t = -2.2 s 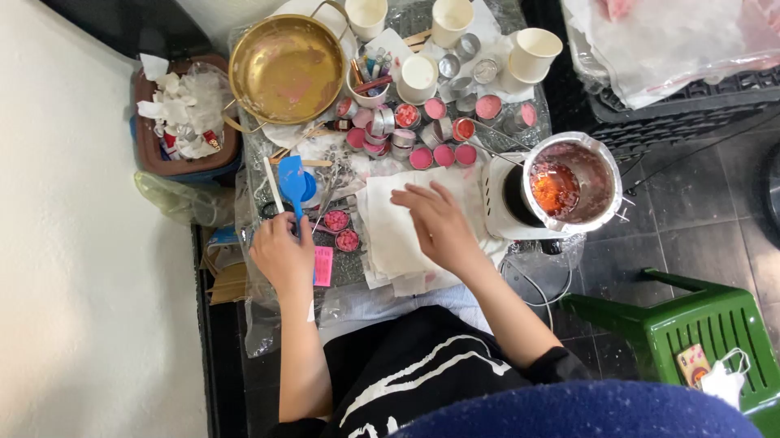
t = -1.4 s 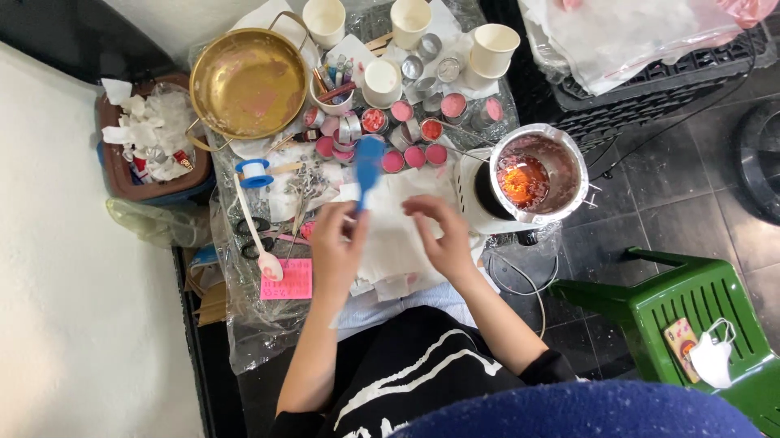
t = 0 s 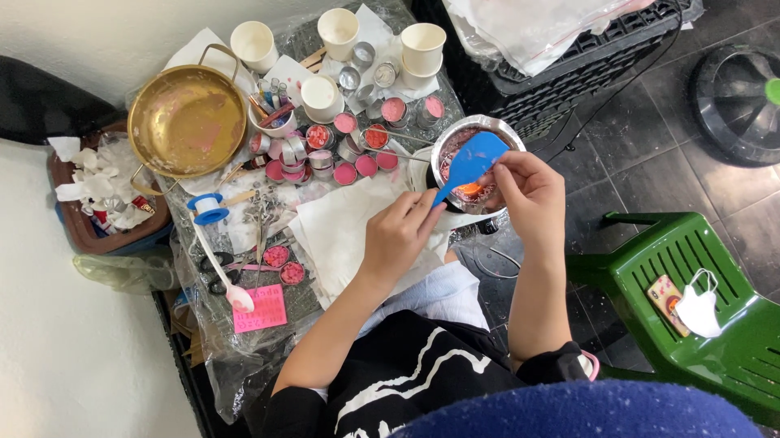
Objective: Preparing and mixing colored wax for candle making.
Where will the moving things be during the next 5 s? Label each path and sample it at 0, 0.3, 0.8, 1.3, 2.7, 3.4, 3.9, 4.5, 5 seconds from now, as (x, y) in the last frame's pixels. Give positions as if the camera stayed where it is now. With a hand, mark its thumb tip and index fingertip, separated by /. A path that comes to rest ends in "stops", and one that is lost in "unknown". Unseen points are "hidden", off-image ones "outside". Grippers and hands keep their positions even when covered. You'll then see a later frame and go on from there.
left hand: (441, 208)/(434, 193) (432, 204)/(426, 194) (437, 204)/(438, 187) (453, 215)/(455, 188) (441, 200)/(444, 183) (431, 197)/(436, 176) (420, 209)/(438, 184) (422, 202)/(429, 184) (424, 197)/(424, 181)
right hand: (499, 167)/(495, 164) (493, 168)/(498, 162) (497, 161)/(491, 143) (484, 163)/(500, 153) (485, 172)/(487, 169) (507, 162)/(509, 154) (485, 162)/(493, 153) (505, 153)/(507, 146) (483, 173)/(483, 159)

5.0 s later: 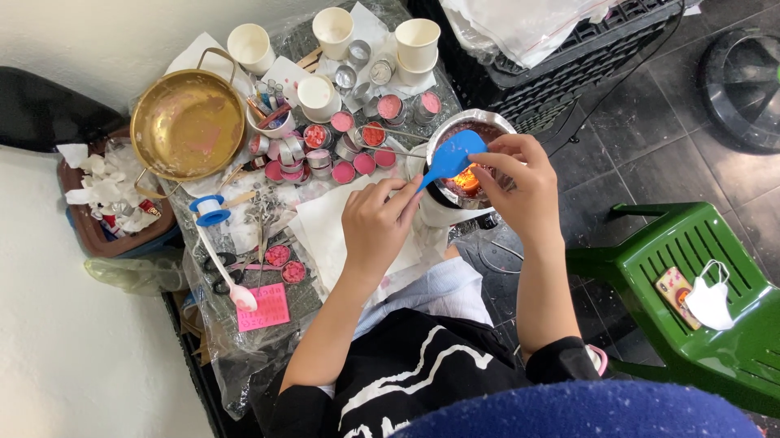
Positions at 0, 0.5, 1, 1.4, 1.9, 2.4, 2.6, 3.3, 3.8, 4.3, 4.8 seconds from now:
blue silicone spatula: (428, 180) (428, 181) (423, 179) (425, 178) (424, 182) (424, 183) (423, 183) (420, 179) (480, 137) (525, 150) (536, 170)
left hand: (419, 195)/(419, 178) (419, 196)/(419, 180) (414, 194)/(414, 178) (410, 196)/(420, 176) (408, 193)/(420, 176) (409, 194)/(422, 179) (410, 195)/(422, 180) (406, 187)/(424, 161) (415, 176)/(402, 148) (390, 165)/(401, 137) (388, 195)/(395, 166)
right hand: (478, 169)/(477, 155) (476, 165)/(478, 158) (502, 159)/(489, 152) (493, 158)/(493, 151) (502, 159)/(497, 147) (477, 174)/(478, 167) (477, 180)/(485, 174) (487, 169)/(483, 143) (485, 157)/(484, 142) (525, 144)/(536, 140) (538, 159)/(535, 162)

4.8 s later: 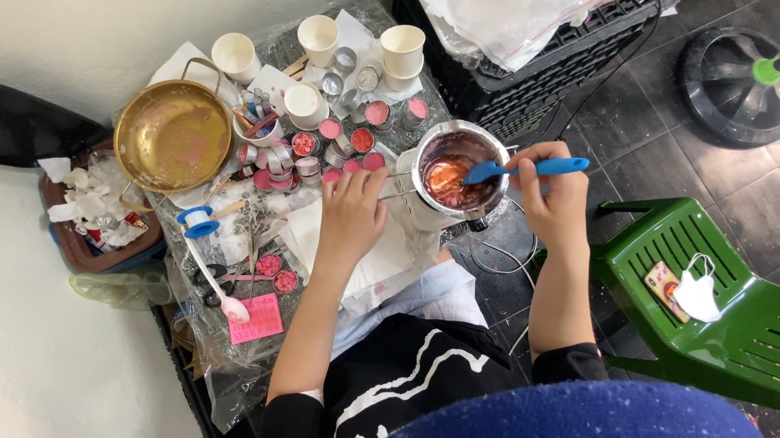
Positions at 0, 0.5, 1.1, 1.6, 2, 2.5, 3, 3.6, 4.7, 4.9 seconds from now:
blue silicone spatula: (522, 169) (527, 174) (502, 135) (487, 121) (470, 122) (444, 147) (484, 136) (503, 150) (489, 155) (488, 141)
left hand: (378, 200)/(384, 170) (414, 224)/(398, 189) (411, 225)/(399, 195) (409, 220)/(397, 191) (404, 219)/(399, 188) (402, 209)/(399, 179) (402, 209)/(398, 178) (413, 229)/(403, 200) (407, 222)/(404, 192) (401, 215)/(399, 186)
right hand: (523, 158)/(521, 161) (516, 169)/(536, 156) (500, 127)/(505, 124) (482, 113)/(489, 104) (466, 119)/(469, 115) (443, 154)/(441, 144) (489, 125)/(485, 128) (491, 153)/(493, 148) (476, 155)/(483, 147) (480, 146)/(479, 137)

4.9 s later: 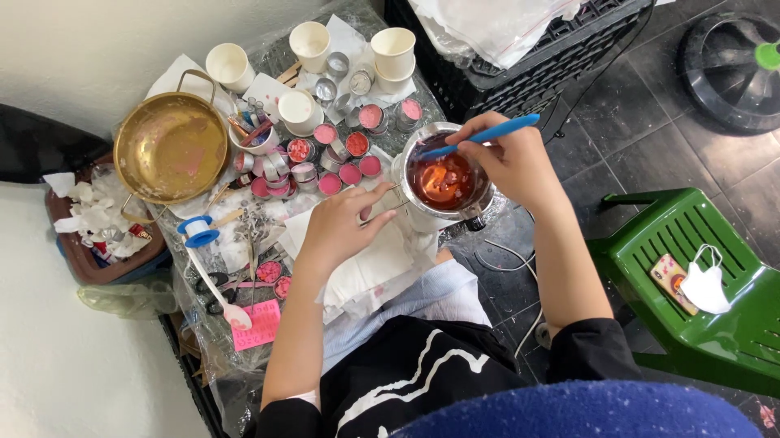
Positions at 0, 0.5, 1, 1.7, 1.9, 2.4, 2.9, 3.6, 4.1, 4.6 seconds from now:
blue silicone spatula: (474, 139) (504, 128) (479, 151) (477, 162) (487, 162) (487, 171) (501, 185) (504, 170) (508, 173) (496, 172)
left hand: (392, 216)/(390, 187) (392, 213)/(389, 183) (392, 211)/(389, 180) (391, 213)/(390, 183) (397, 220)/(392, 190) (399, 224)/(388, 196) stops
right hand: (466, 144)/(465, 136) (494, 123)/(493, 122) (467, 154)/(467, 149) (469, 164)/(463, 166) (486, 160)/(486, 149) (490, 161)/(500, 160) (498, 166)/(512, 180) (508, 145)/(514, 163) (514, 145)/(517, 166) (487, 188)/(487, 178)

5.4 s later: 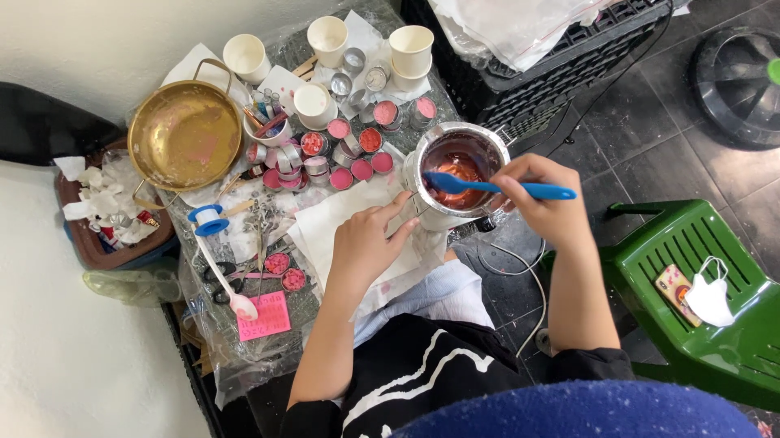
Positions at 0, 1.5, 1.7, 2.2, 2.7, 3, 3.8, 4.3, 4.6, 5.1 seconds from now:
blue silicone spatula: (494, 187) (519, 177) (518, 186) (508, 186) (499, 179) (502, 182) (505, 174) (511, 153) (508, 137) (496, 123)
left hand: (416, 223)/(409, 193) (417, 224)/(408, 194) (417, 224)/(409, 193) (416, 225)/(407, 195) (417, 225)/(407, 195) (416, 225)/(407, 195) (412, 218)/(407, 187) (389, 179)/(400, 154) (397, 184)/(405, 160) (410, 190)/(403, 165)
right hand: (507, 172)/(506, 177) (538, 153)/(528, 182) (527, 165)/(520, 188) (517, 163)/(511, 186) (520, 155)/(513, 178) (516, 160)/(513, 183) (525, 152)/(517, 174) (515, 157)/(517, 147) (513, 135)/(512, 128) (503, 118)/(502, 112)

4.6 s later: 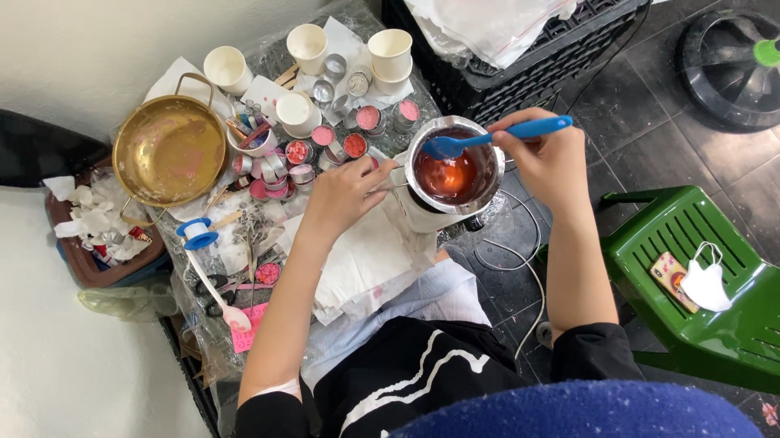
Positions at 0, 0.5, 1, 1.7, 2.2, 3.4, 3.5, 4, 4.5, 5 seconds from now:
blue silicone spatula: (492, 137) (480, 125) (496, 122) (470, 147) (491, 171) (497, 158) (498, 157) (503, 159) (504, 158) (503, 183)
left hand: (387, 190)/(393, 165) (400, 195)/(392, 171) (400, 195)/(393, 170) (397, 196)/(390, 170) (410, 208)/(395, 181) (417, 223)/(398, 196) stops
right hand: (497, 135)/(496, 128) (487, 119)/(484, 113) (507, 108)/(508, 106) (477, 139)/(476, 134) (522, 155)/(500, 174) (504, 173)/(497, 157) (505, 172)/(498, 157) (505, 164)/(507, 156) (507, 167)/(508, 156) (504, 167)/(510, 174)

